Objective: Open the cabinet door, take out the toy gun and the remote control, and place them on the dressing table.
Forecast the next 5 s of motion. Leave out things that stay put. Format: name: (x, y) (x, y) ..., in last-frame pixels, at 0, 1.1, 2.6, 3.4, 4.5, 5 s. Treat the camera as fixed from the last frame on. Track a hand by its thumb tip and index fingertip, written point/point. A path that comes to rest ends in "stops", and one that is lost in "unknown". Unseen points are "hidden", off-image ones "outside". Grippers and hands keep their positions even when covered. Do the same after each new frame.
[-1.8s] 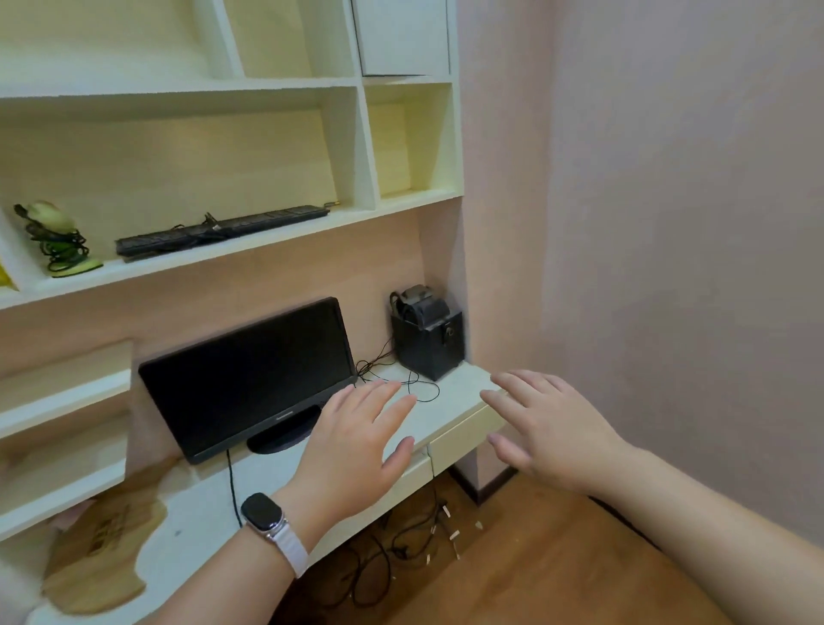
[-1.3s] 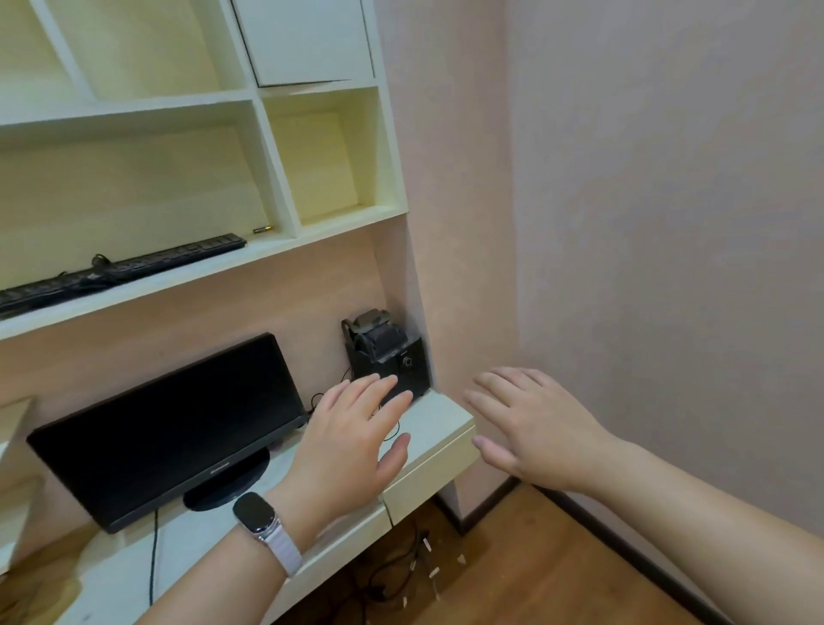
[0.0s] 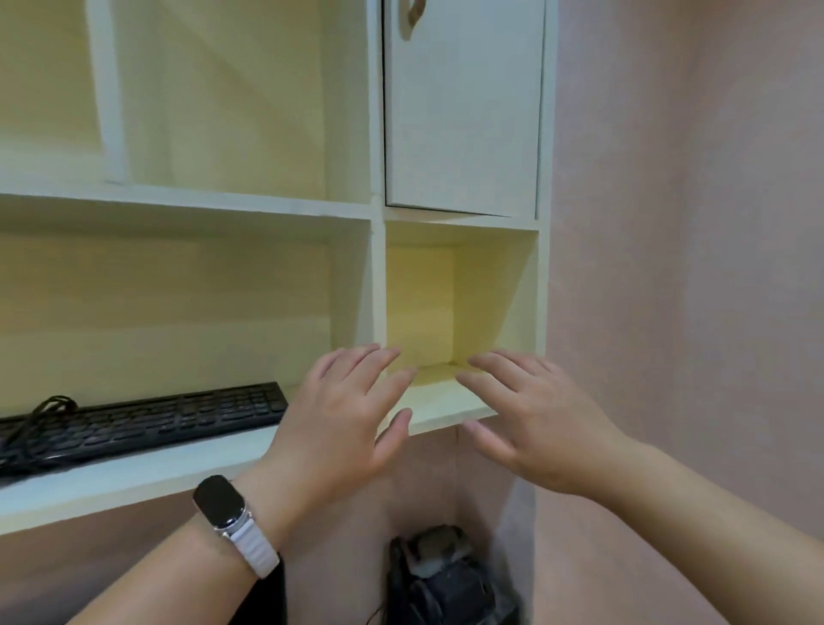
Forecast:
white cabinet door: (463, 103) (488, 45) (643, 62) (648, 90) stops
left hand: (403, 411)/(403, 376) (383, 252)/(386, 216) (400, 259)/(392, 221) (452, 177)/(425, 162) (413, 164)/(411, 153) (427, 167)/(416, 163)
right hand: (468, 423)/(467, 382) (401, 202)/(388, 168) (696, 179)/(693, 170) (476, 189)/(474, 179) (465, 144)/(467, 151) (459, 191)/(467, 184)

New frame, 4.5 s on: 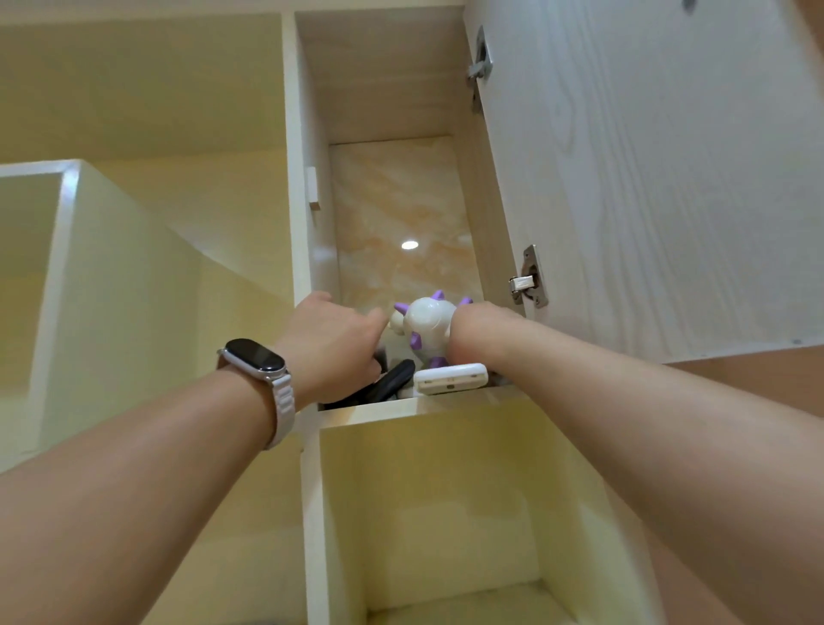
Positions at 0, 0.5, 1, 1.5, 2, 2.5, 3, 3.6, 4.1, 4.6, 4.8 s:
white and purple toy bubble gun: (430, 325) (424, 330) (423, 330) (418, 319) (416, 328) (418, 334) (417, 324) (430, 298) (485, 272) (520, 477) outside
white remote with black label: (451, 378) (451, 378) (451, 378) (451, 378) (451, 378) (451, 378) (430, 382) (397, 377) (349, 376) (317, 489) outside
small white remote: hidden (388, 349) (383, 306) (411, 359) (396, 368) hidden hidden hidden hidden (343, 373) (343, 373)
left hand: (374, 340)/(366, 330) (386, 342)/(372, 341) (383, 315)/(370, 308) (433, 373)/(429, 345) (384, 377)/(419, 354) (364, 345)/(381, 337) (436, 389)/(440, 362) (399, 388)/(395, 361) (335, 413)/(335, 376) (308, 546)/(288, 513) outside
right hand: (444, 298)/(442, 307) (448, 355)/(461, 343) (433, 344)/(446, 348) (435, 351)/(447, 358) (429, 355)/(448, 355) (420, 353)/(446, 350) (414, 340)/(439, 352) (460, 334)/(455, 343) (485, 336)/(483, 313) (536, 550)/(530, 575) outside

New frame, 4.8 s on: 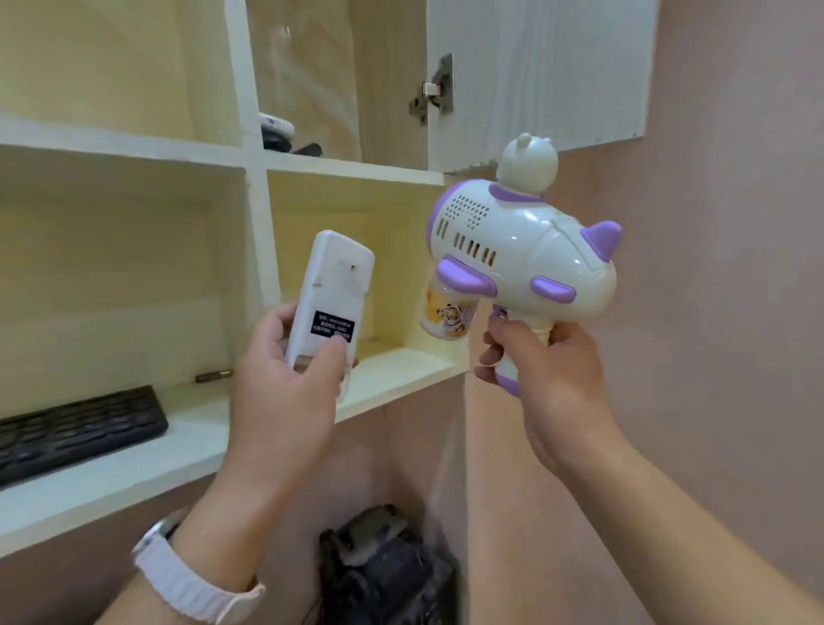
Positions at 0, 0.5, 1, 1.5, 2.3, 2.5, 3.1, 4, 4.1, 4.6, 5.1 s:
white and purple toy bubble gun: (518, 255) outside hidden hidden hidden hidden hidden hidden hidden hidden hidden
white remote with black label: (330, 313) (553, 603) hidden hidden hidden hidden hidden hidden hidden hidden hidden
left hand: (336, 334)/(329, 305) outside/(547, 591) unknown
right hand: (491, 323)/(487, 327) outside unknown

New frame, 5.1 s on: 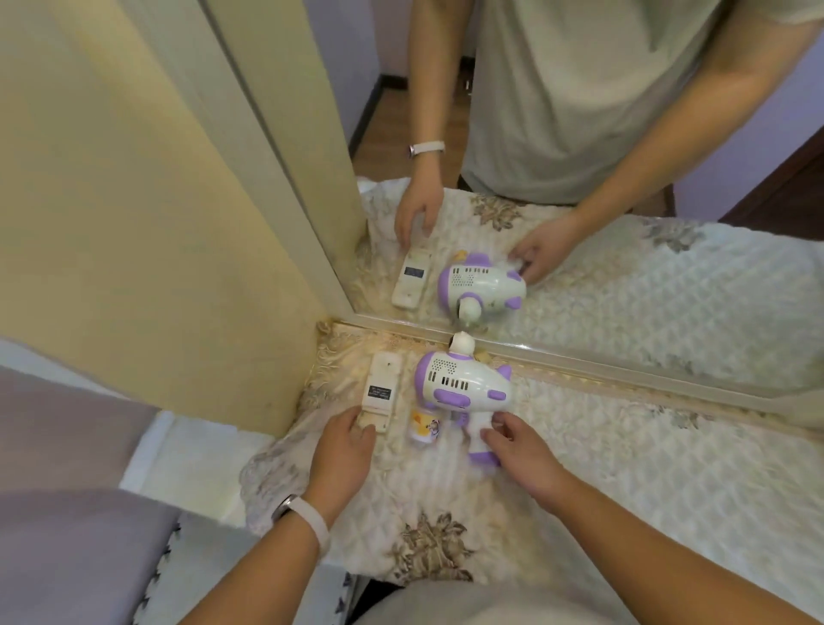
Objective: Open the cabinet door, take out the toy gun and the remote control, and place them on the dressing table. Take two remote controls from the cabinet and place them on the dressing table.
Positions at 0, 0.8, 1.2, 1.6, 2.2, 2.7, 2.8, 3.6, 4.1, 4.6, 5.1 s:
white and purple toy bubble gun: (461, 385) (475, 403) (475, 403) hidden hidden hidden hidden hidden hidden hidden hidden
left hand: (372, 425)/(374, 412) outside/(308, 618) outside unknown
right hand: (484, 429)/(484, 427) (414, 600)/(402, 539) outside unknown

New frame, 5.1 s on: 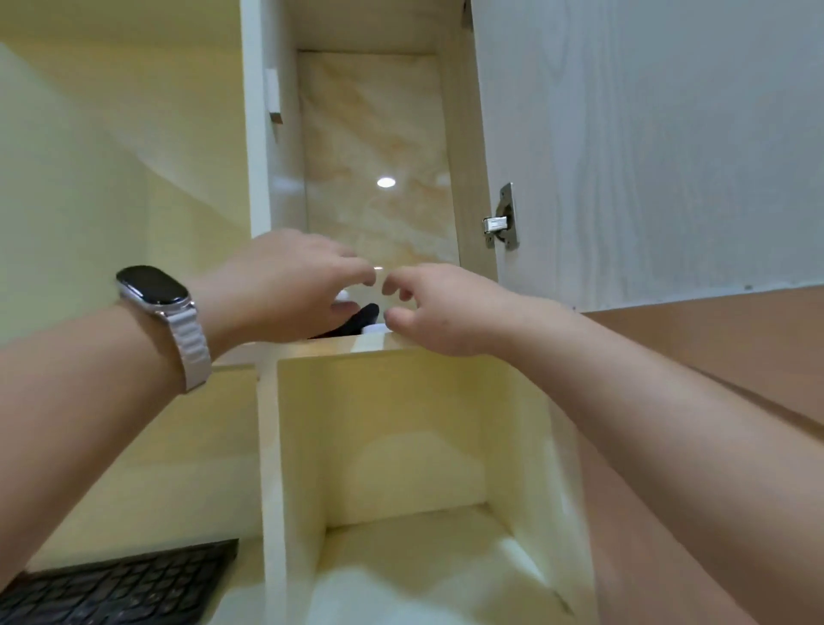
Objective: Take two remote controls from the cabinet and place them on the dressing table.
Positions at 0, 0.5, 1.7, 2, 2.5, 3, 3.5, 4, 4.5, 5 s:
black remote control: (319, 316) (336, 313) (343, 283) (328, 262) (343, 360) (446, 545) outside outside hidden hidden
flat white power bank: (376, 329) (377, 329) (404, 312) (411, 293) (486, 359) (558, 531) outside outside hidden hidden
left hand: (369, 305)/(370, 283) (339, 311)/(318, 303) (358, 265)/(328, 262) (334, 237)/(311, 228) (314, 367)/(284, 360) (411, 577)/(391, 585) outside outside unknown
right hand: (385, 308)/(381, 288) (386, 314)/(400, 334) (418, 315)/(420, 305) (425, 296)/(434, 292) (506, 344)/(509, 363) (549, 534)/(556, 520) outside outside unknown

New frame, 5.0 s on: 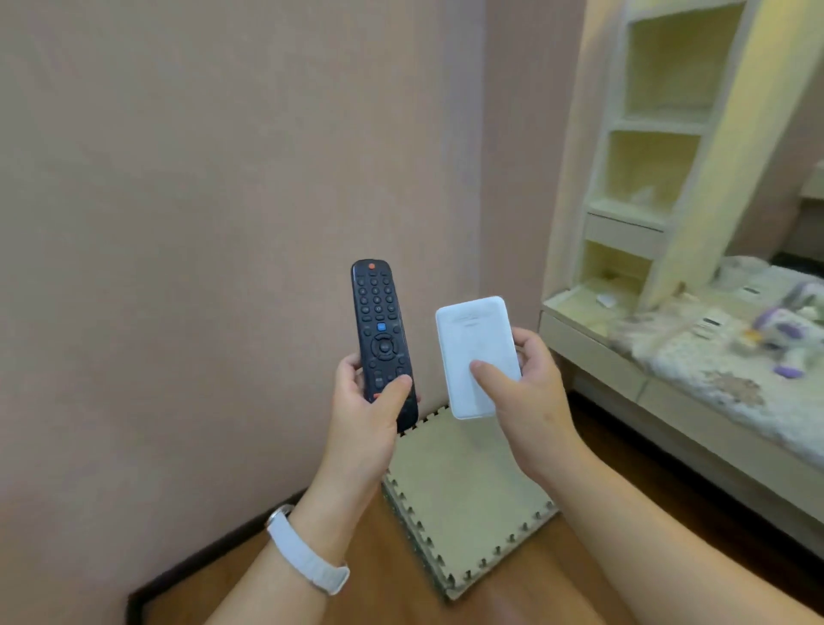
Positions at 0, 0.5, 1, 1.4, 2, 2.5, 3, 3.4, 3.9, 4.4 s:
black remote control: (384, 344) (635, 321) (688, 289) (756, 305) outside outside outside outside outside outside
flat white power bank: (478, 357) (750, 365) (771, 318) outside outside outside outside outside stops
left hand: (405, 377)/(386, 352) (663, 349)/(650, 326) (696, 296)/(690, 282) (762, 307)/(758, 296) outside outside outside outside outside outside
right hand: (473, 362)/(488, 335) (752, 365)/(783, 345) (766, 310)/(794, 300) outside outside outside outside outside outside outside

